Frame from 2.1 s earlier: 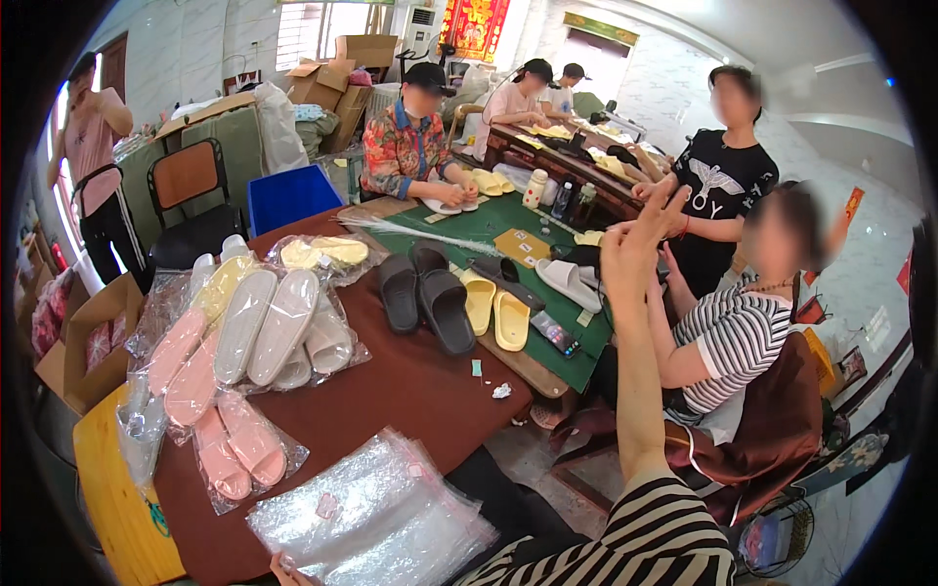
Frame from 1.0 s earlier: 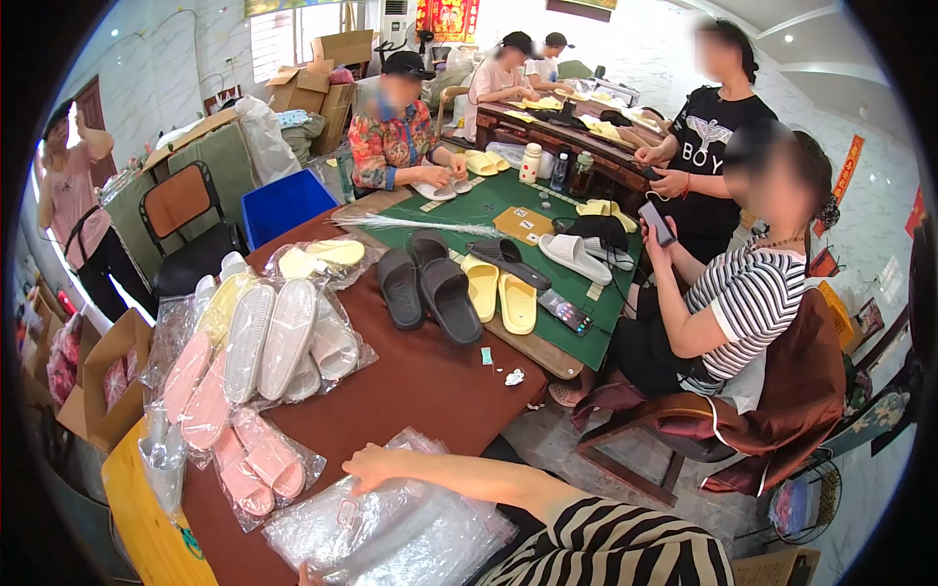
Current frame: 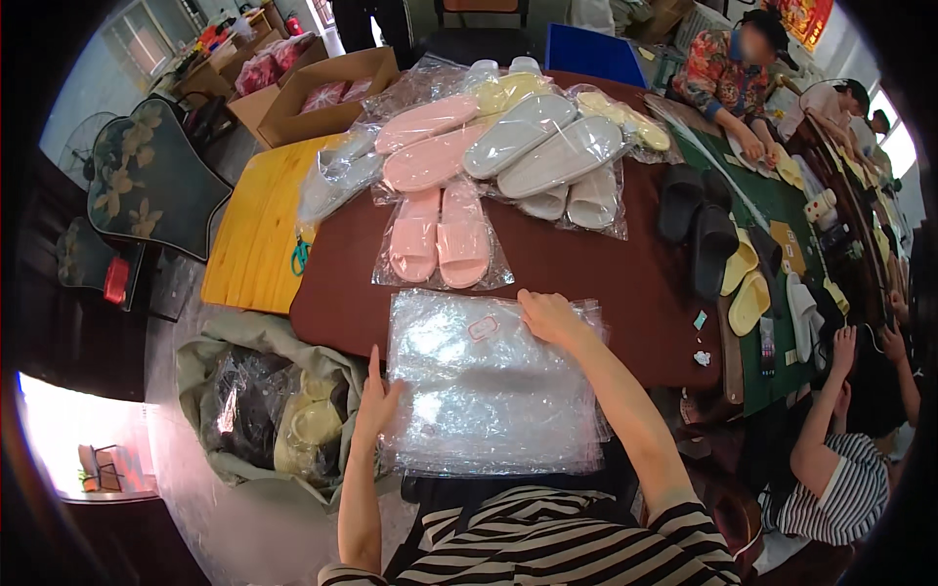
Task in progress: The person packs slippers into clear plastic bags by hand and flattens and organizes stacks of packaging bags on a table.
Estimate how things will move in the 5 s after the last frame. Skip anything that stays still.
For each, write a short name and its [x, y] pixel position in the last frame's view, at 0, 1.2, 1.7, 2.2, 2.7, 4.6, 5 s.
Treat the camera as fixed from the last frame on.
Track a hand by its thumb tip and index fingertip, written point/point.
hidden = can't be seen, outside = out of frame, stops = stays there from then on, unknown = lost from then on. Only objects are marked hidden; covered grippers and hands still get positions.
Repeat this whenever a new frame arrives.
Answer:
pair of pink slippers: [441, 234] [441, 234] [441, 234] [441, 234] [441, 234] [489, 359] [497, 377]
clear plastic bag: [441, 243] [441, 243] [441, 243] [441, 243] [441, 243] [496, 356] [504, 377]
left hand: [398, 385]/[378, 351] [401, 375]/[387, 341] [376, 312]/[367, 284] [454, 350]/[452, 325] [464, 365]/[458, 329] [431, 361]/[414, 334] [429, 361]/[420, 337]
right hand: [525, 314]/[528, 305] [514, 323]/[493, 297] [532, 325]/[511, 303] [529, 326]/[510, 305] [526, 319]/[515, 295] [557, 333]/[573, 327] [591, 338]/[592, 339]

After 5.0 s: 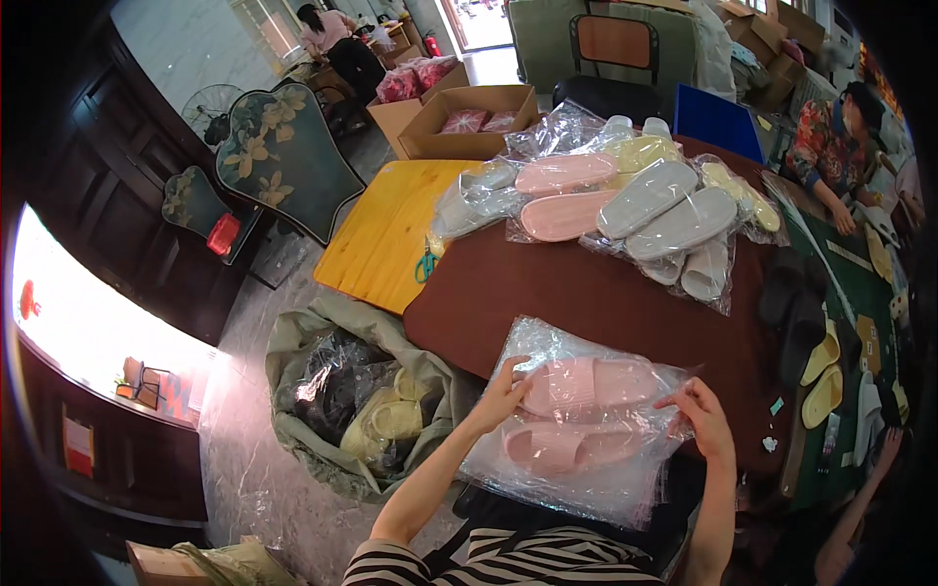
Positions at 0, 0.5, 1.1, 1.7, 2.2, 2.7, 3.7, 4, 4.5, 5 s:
pair of pink slippers: [586, 415] [559, 405] [564, 413] [559, 415] [567, 426] [581, 428] [802, 293] [795, 297] stops
clear plastic bag: [594, 415] [572, 409] [577, 416] [572, 417] [581, 419] [575, 424] [573, 426] [580, 423] [582, 417] hidden
left hand: [530, 384]/[527, 360] [514, 362]/[513, 355] [518, 369]/[517, 362] [506, 351]/[514, 358] [515, 351]/[516, 346] [520, 373]/[524, 351] [525, 395]/[516, 355] [535, 393]/[529, 351] [536, 397]/[539, 357] [559, 378]/[558, 354]
right hand: [680, 395]/[681, 397] [640, 441]/[637, 416] [628, 417]/[637, 399] [602, 461]/[606, 413] [613, 468]/[603, 451] [610, 464]/[608, 446] [817, 317]/[824, 319] [659, 385]/[655, 357] [581, 458]/[573, 421] [655, 332]/[649, 322]

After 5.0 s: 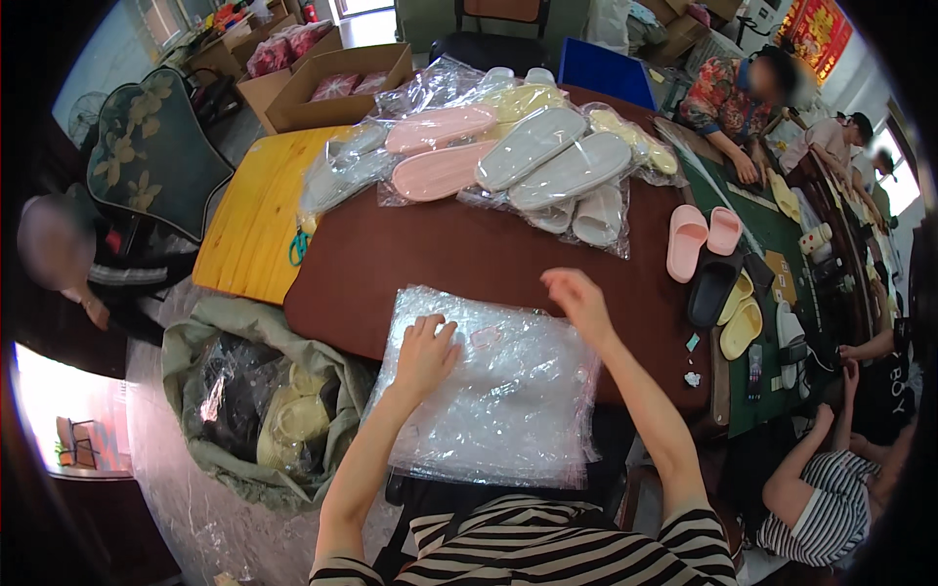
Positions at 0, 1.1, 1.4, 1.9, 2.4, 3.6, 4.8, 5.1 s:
pair of light grey slippers: [553, 158] [578, 181] [498, 374] [498, 379] [490, 379] [487, 386] [738, 259] [724, 249]
clear plastic bag: [553, 161] [586, 197] [509, 378] [499, 383] [491, 381] [488, 382] [484, 390] [486, 395]
left hand: [456, 352]/[450, 327] [460, 353]/[460, 322] [383, 340]/[423, 345] [428, 385]/[412, 341] [416, 381]/[413, 349] [413, 360]/[410, 335] [412, 365]/[406, 338] [417, 371]/[404, 340]
right hand: [552, 291]/[544, 280] [641, 173]/[657, 134] [472, 442]/[447, 411] [604, 361]/[601, 349] [578, 361]/[576, 349] [551, 411]/[552, 382] [746, 298]/[751, 295] [717, 275]/[730, 268]

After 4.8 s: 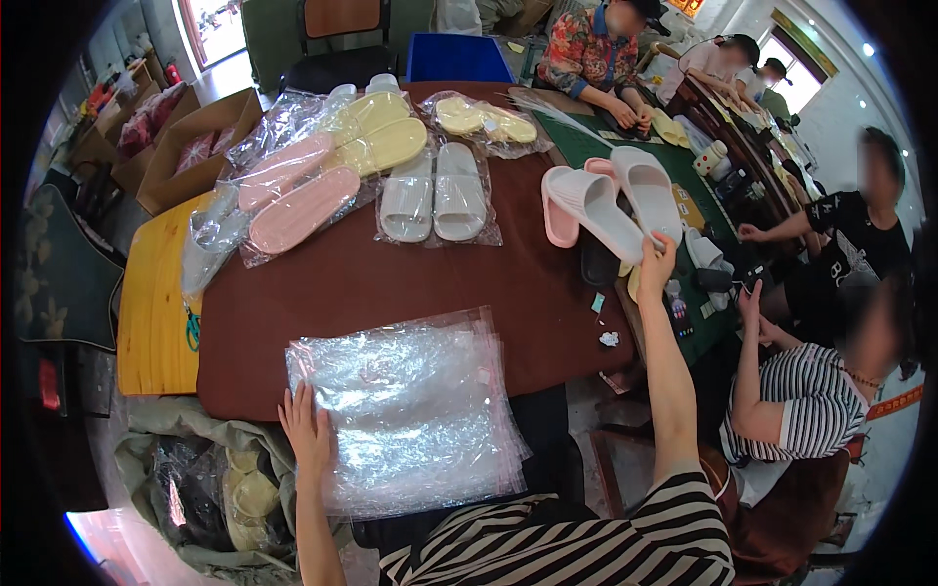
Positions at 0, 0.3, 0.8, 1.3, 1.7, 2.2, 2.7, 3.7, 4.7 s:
left hand: [323, 411]/[309, 388] [330, 416]/[308, 390] [339, 416]/[319, 386] [332, 423]/[309, 390] [313, 438]/[301, 409] [331, 411]/[321, 387] [384, 404]/[370, 376] [376, 393]/[362, 360] [376, 398]/[354, 353]
right hand: [645, 241]/[650, 236] [607, 227]/[621, 215] [429, 400]/[411, 372] [503, 392]/[509, 366] [488, 420]/[504, 375] [492, 420]/[496, 374] [496, 406]/[492, 373] [693, 83]/[740, 93] [471, 240]/[466, 208]

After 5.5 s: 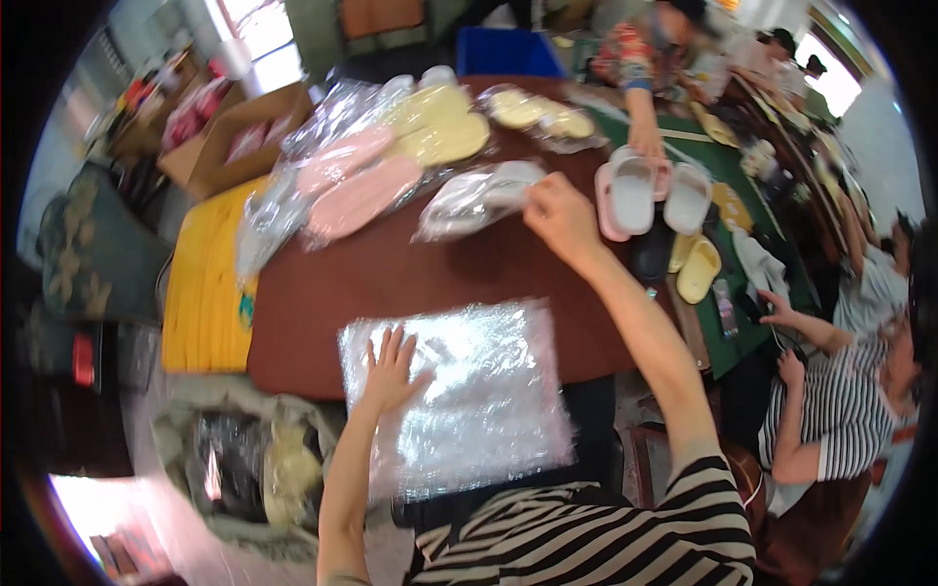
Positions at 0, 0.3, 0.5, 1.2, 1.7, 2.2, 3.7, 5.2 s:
pair of light grey slippers: [481, 201] [462, 264] [458, 373] [461, 379] [439, 411] [443, 406] [506, 403] [643, 204]
clear plastic bag: [481, 202] [461, 265] [472, 371] [461, 379] [448, 406] stops
left hand: [430, 376]/[411, 337] [402, 369]/[404, 345] [343, 384]/[390, 371] [399, 400]/[375, 375] [368, 393]/[362, 370] [362, 387]/[361, 369] [374, 386]/[363, 361] [371, 401]/[357, 372]
right hand: [531, 207]/[531, 193] [482, 307]/[476, 283] [436, 494]/[415, 453] [527, 323]/[537, 290] [518, 383]/[502, 356] [514, 417]/[512, 362] [564, 416]/[560, 403] [666, 238]/[683, 224]

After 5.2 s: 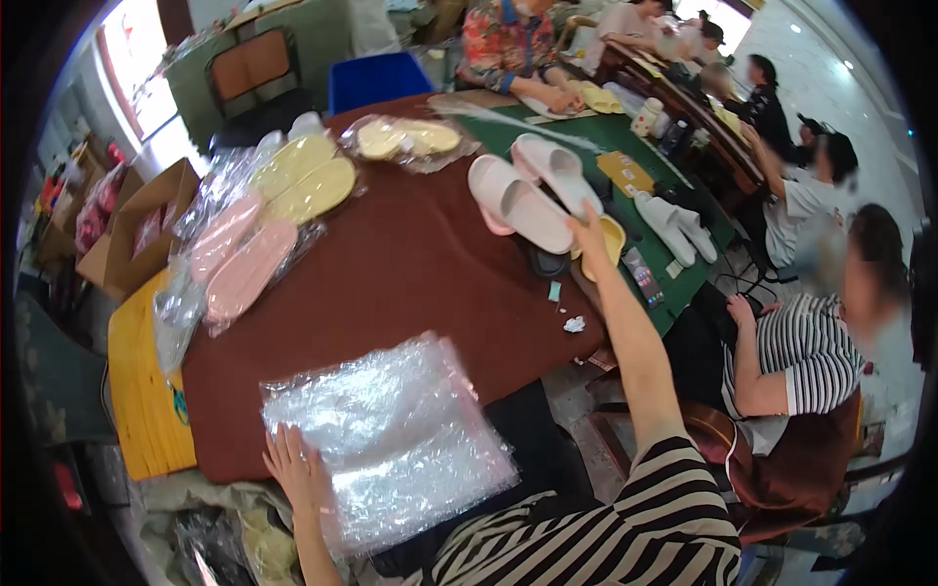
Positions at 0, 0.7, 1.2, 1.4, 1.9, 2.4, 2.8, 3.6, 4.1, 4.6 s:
left hand: [313, 455]/[292, 430] [316, 446]/[293, 423] [305, 441]/[279, 422] [302, 450]/[280, 430] [318, 431]/[298, 410] [326, 432]/[305, 410] [324, 433]/[302, 410] [326, 430]/[303, 409] [324, 422]/[304, 408] [332, 425]/[312, 412]
right hand: [568, 218]/[585, 200] [361, 398]/[344, 368] [337, 400]/[315, 374] [337, 398]/[320, 378] [338, 392]/[319, 376] [358, 399]/[341, 394] [385, 391]/[367, 380] [417, 526]/[383, 526] [356, 441]/[343, 434] [314, 219]/[320, 198]

